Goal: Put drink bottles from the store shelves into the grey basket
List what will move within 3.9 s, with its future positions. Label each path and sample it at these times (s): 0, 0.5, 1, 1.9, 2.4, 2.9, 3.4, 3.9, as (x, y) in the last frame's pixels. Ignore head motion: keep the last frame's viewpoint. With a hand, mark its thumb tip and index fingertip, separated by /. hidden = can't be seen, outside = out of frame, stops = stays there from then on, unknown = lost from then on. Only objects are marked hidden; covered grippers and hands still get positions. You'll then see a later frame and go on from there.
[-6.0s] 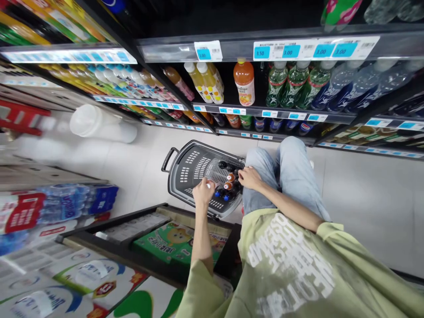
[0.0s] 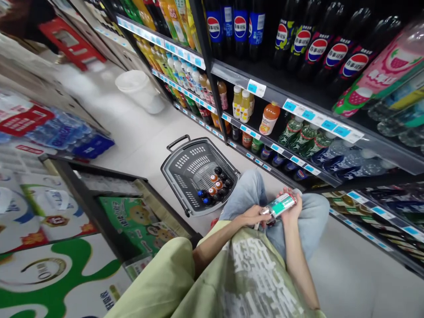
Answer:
clear bottle with teal and white label: (278, 207) (279, 203) (278, 203) (272, 210) (257, 223) (240, 198) (203, 161) (210, 167)
left hand: (273, 218)/(266, 226) (272, 220)/(271, 203) (273, 217)/(270, 211) (258, 194)/(258, 196) (251, 203)/(250, 203) (231, 182)/(230, 184) (205, 155)/(202, 156) (215, 164)/(213, 162)
right hand: (296, 193)/(289, 190) (296, 192)/(290, 191) (295, 192)/(289, 188) (273, 191)/(268, 188) (246, 213)/(244, 204) (250, 197)/(248, 199) (235, 189)/(233, 191) (234, 188)/(232, 189)

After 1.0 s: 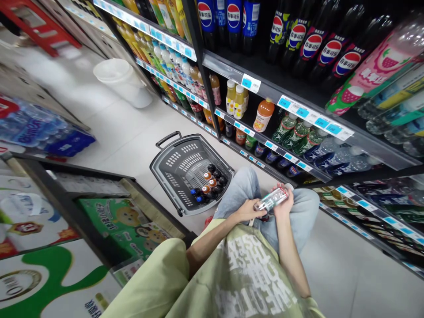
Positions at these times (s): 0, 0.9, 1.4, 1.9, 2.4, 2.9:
clear bottle with teal and white label: (272, 200) (266, 206) (252, 220) (234, 196) (196, 159) (204, 165)
left hand: (267, 213)/(264, 208) (252, 192)/(253, 194) (246, 201)/(245, 200) (226, 180)/(224, 182) (198, 153)/(194, 153) (208, 161)/(206, 160)
right hand: (289, 188)/(283, 185) (268, 189)/(263, 185) (240, 210)/(238, 201) (245, 194)/(243, 197) (229, 187)/(228, 189) (228, 186)/(227, 187)

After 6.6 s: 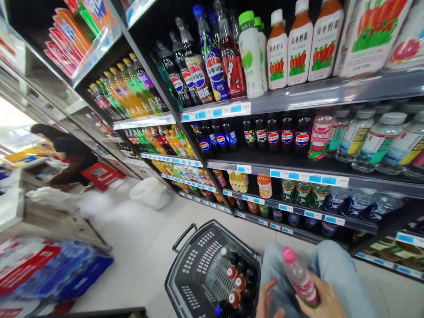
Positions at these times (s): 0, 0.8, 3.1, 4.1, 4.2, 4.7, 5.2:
pink and green drink bottle: (300, 278) (281, 272) (282, 277) (284, 278) (285, 278) (283, 272) (282, 273)
left hand: (287, 313)/(278, 283) (291, 282)/(283, 262) (261, 266)/(262, 257) (259, 265)/(262, 256) (258, 264)/(262, 256) (256, 265)/(257, 259) (256, 265)/(256, 259)
right hand: (301, 291)/(298, 277) (298, 293)/(291, 272) unknown

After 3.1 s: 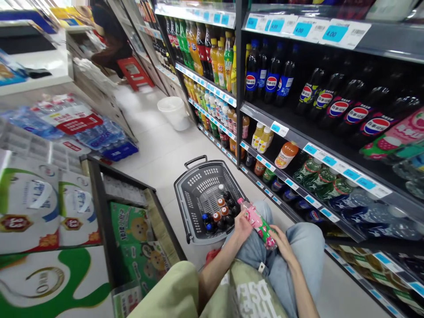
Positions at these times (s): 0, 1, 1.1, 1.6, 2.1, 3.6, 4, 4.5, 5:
pink and green drink bottle: (258, 223) (257, 225) (257, 225) (258, 221) (257, 221) (210, 197) (201, 199) (206, 201) (211, 203)
left hand: (247, 209)/(249, 204) (246, 207)/(250, 204) (245, 207)/(250, 204) (243, 206)/(245, 203) (243, 206)/(245, 203) (209, 193)/(204, 196) (196, 201)/(194, 202) unknown

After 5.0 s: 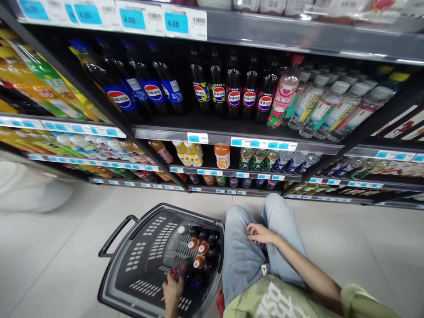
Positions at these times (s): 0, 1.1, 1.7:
grey shopping basket: (162, 263) (174, 273) (157, 262)
pink and green drink bottle: (180, 271) (179, 290) (179, 290)
left hand: (177, 273)/(172, 272) (220, 275)/(215, 263) (211, 242)/(204, 243)

